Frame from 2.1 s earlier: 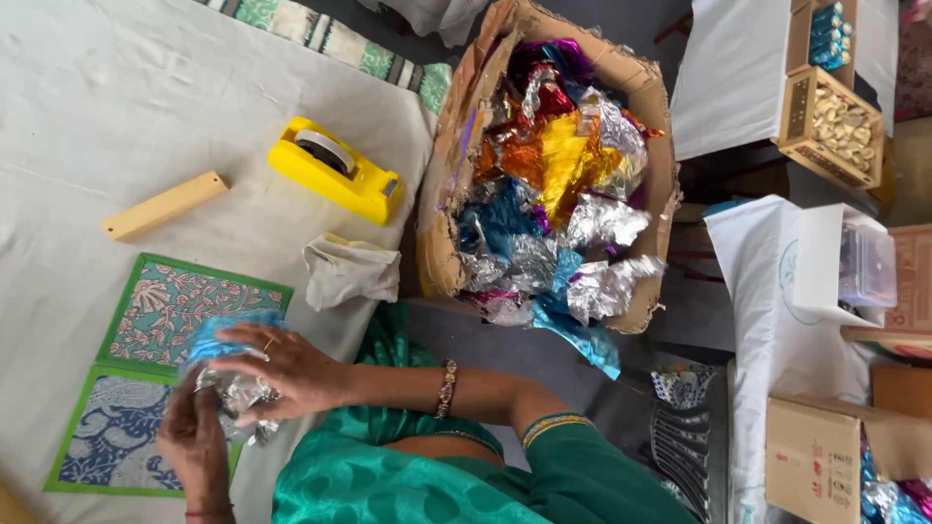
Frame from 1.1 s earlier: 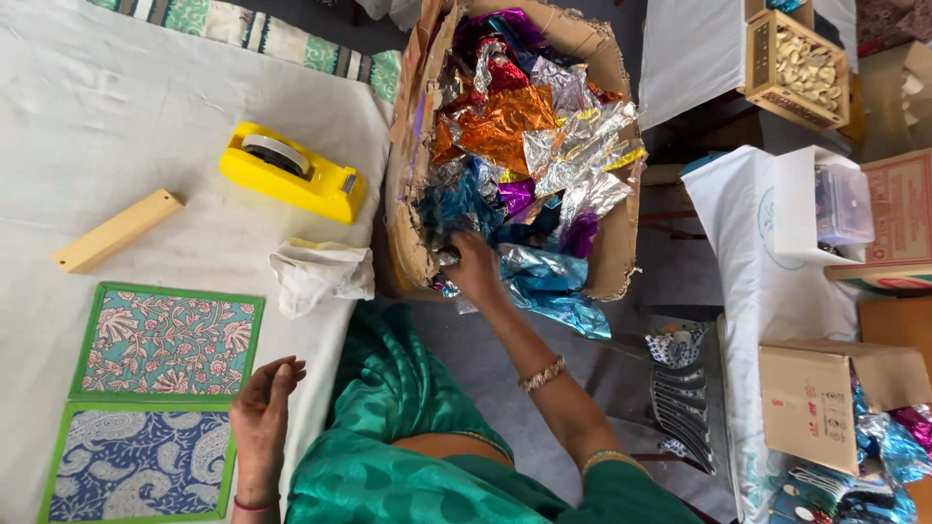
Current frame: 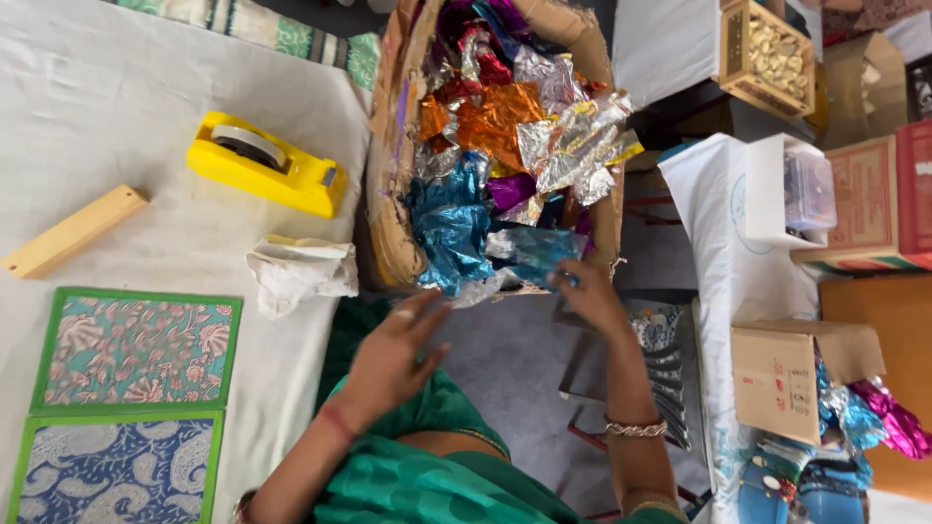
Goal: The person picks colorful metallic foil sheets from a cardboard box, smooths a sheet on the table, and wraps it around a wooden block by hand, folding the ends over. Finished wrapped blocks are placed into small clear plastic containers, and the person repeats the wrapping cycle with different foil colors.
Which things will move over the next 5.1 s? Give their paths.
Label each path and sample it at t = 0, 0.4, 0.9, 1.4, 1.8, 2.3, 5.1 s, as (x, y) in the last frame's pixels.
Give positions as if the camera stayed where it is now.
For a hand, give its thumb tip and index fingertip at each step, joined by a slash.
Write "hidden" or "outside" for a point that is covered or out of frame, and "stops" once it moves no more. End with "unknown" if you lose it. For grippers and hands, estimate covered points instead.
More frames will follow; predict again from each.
blue and silver foil sheet: (536, 255) (602, 255) (372, 333) (213, 408) (161, 458) (139, 466) hidden
left hand: (439, 342)/(439, 299) (477, 331)/(462, 278) (346, 329)/(352, 313) (173, 428)/(157, 412) (138, 476)/(98, 460) (128, 505)/(106, 498) unknown
right hand: (553, 283)/(553, 270) (594, 242)/(582, 231) (413, 295)/(397, 272) (381, 303)/(372, 281) (516, 144)/(556, 121) (395, 135)/(422, 114) (410, 187)/(417, 185)

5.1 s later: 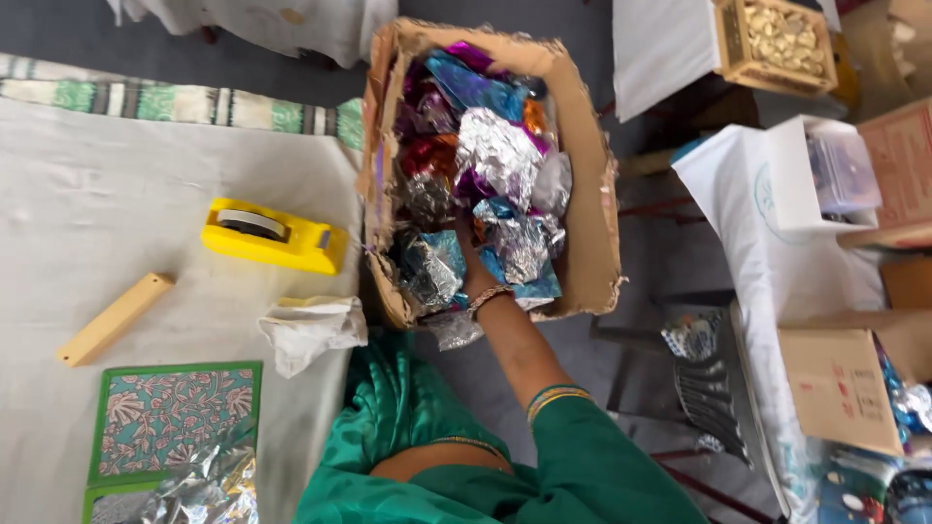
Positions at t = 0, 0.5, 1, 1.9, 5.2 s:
right hand: (434, 235)/(441, 231) (456, 223)/(475, 183) (484, 223)/(500, 193) outside/(155, 504) (520, 270)/(563, 236)

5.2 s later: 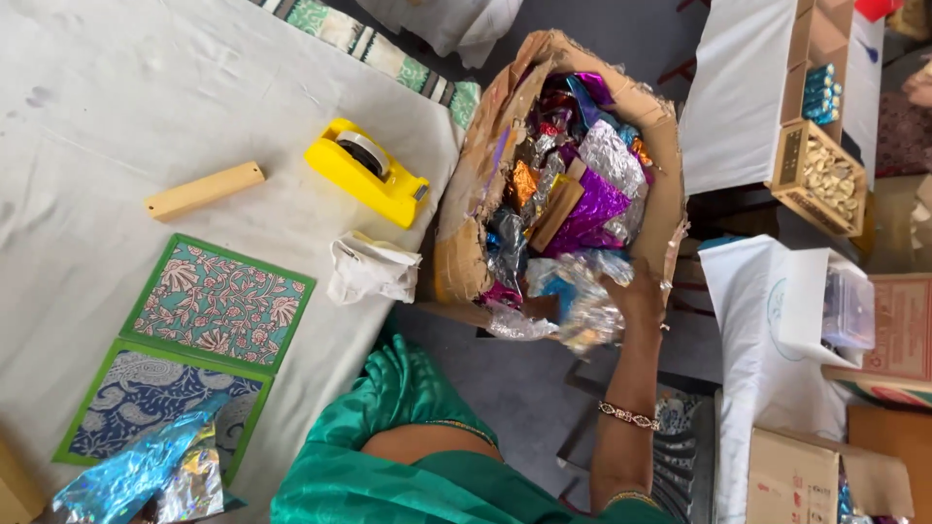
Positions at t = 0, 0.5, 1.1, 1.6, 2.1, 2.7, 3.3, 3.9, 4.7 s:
blue and silver foil sheet: hidden hidden (157, 490) (158, 488) (150, 495) (163, 485) (167, 480) (191, 419) (197, 396)
right hand: (600, 276)/(646, 259) (506, 318)/(510, 296) (473, 264)/(467, 258) (473, 277)/(467, 263) (510, 298)/(507, 291) (483, 300)/(482, 282) (509, 298)/(516, 300) (232, 415)/(195, 386) (169, 358)/(170, 343)

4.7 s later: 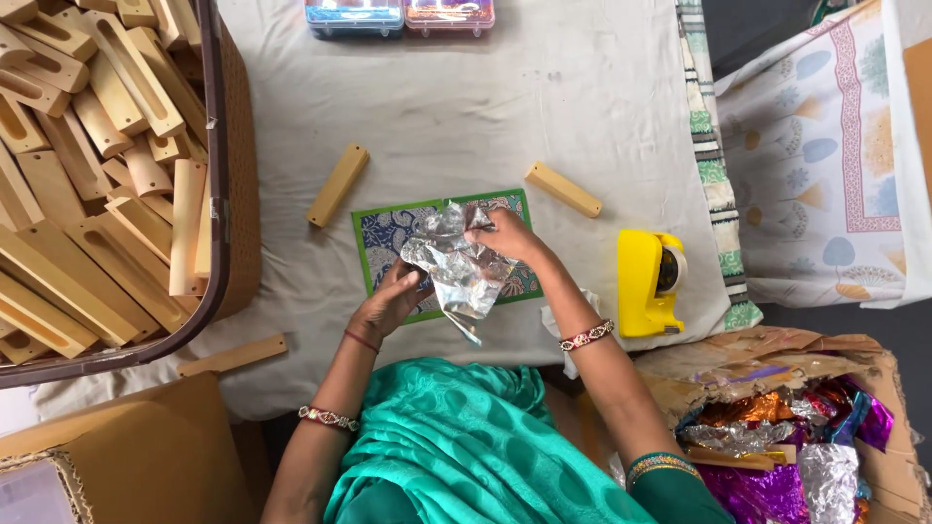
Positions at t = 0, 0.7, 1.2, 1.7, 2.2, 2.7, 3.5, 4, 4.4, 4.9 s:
blue and silver foil sheet: (459, 265) (416, 268) (417, 261) (420, 262) (420, 265) (421, 265) (421, 265) (420, 270) stops
wooden block: (564, 189) (564, 189) (564, 189) (564, 189) (554, 192) (519, 199) (407, 222) (416, 223) (424, 220) (425, 225)
left hand: (415, 276)/(424, 244) (400, 295)/(400, 296) (388, 285)/(374, 262) (432, 265)/(418, 224) (441, 288)/(421, 227) (442, 290)/(422, 228) (421, 315)/(400, 273) (374, 232)/(362, 213) (404, 228)/(392, 189) (412, 236)/(404, 199)
right hand: (466, 234)/(470, 229) (441, 218)/(447, 200) (400, 282)/(404, 238) (443, 309)/(443, 268) (552, 209)/(562, 179) (522, 222)/(527, 198) (424, 235)/(410, 210) (449, 198)/(449, 180) (451, 205)/(450, 199) (443, 218)/(446, 209)

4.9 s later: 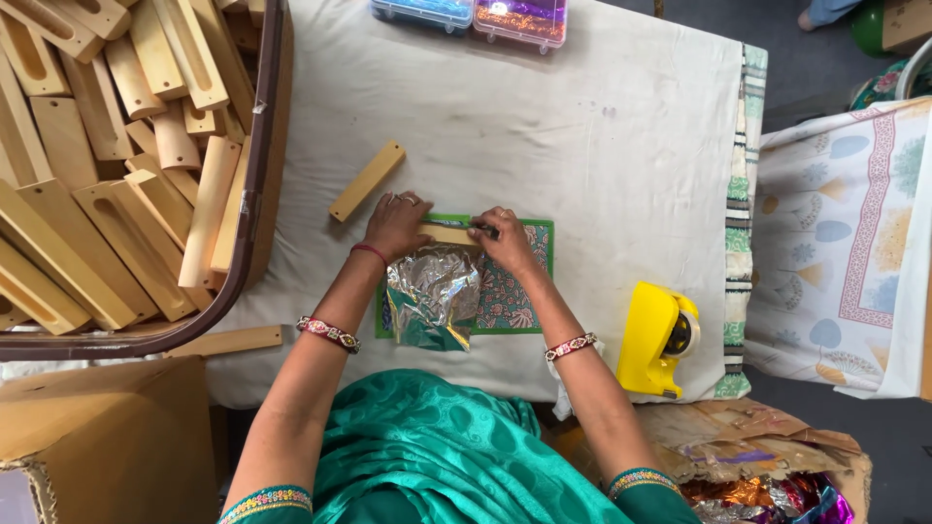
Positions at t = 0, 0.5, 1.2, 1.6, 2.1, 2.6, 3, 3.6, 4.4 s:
left hand: (432, 242)/(431, 202) (431, 253)/(433, 230) (420, 258)/(428, 246) (426, 244)/(418, 217) (416, 240)/(425, 223) (427, 246)/(424, 220) (422, 257)/(426, 227) (416, 252)/(419, 231) (424, 250)/(424, 234)
right hand: (469, 232)/(473, 222) (470, 245)/(476, 239) (462, 264)/(461, 237) (465, 259)/(464, 229) (469, 256)/(478, 221) (471, 258)/(475, 230) (471, 266)/(475, 243) (470, 263)/(470, 230) (469, 263)/(471, 234)

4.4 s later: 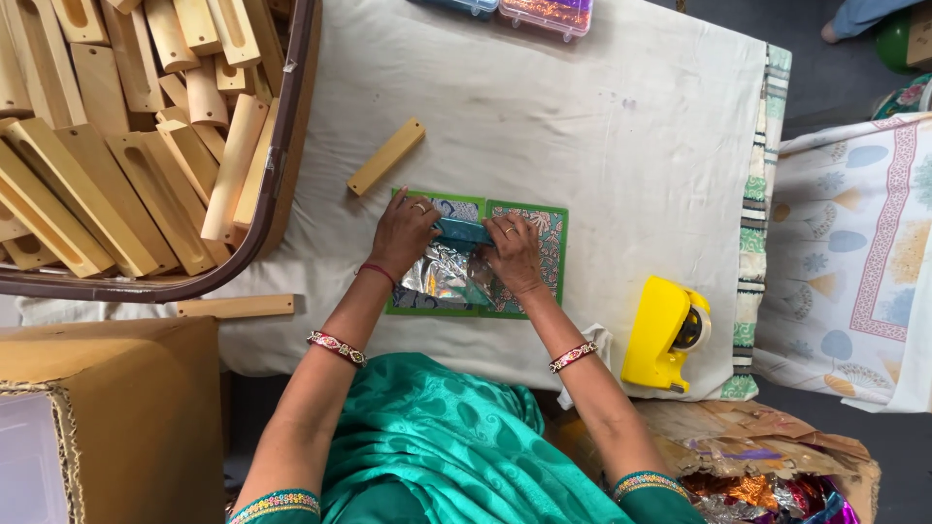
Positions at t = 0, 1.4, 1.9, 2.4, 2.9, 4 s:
blue and silver foil sheet: (451, 262) (458, 257) (454, 260) (455, 246) (460, 239) (497, 181)
wooden block: (462, 231) (461, 241) (454, 244) (456, 237) (460, 236) (497, 181)
left hand: (438, 234)/(439, 218) (432, 250)/(436, 234) (427, 253)/(431, 227) (432, 243)/(436, 227) (437, 247)/(441, 207) (436, 310)/(436, 284)
right hand: (481, 249)/(485, 220) (474, 249)/(487, 235) (476, 262)/(476, 230) (479, 251)/(481, 227) (477, 254)/(483, 224) (520, 211)/(528, 182)

